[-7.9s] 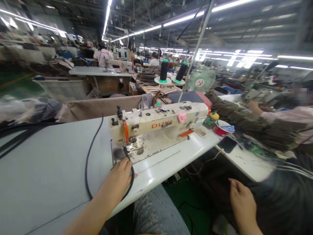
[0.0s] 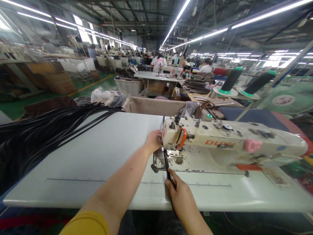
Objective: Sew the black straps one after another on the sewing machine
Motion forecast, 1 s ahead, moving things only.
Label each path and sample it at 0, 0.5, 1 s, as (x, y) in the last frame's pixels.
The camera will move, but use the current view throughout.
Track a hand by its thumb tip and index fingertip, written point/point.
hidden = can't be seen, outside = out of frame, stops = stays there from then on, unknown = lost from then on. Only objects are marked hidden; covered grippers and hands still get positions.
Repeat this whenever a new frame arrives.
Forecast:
black strap: (166, 159) (165, 156) (156, 147)
left hand: (164, 140)/(167, 138) (158, 135)/(156, 139) (144, 151)/(141, 151)
right hand: (168, 179)/(167, 168) (173, 172)/(171, 169) (152, 158)/(151, 166)

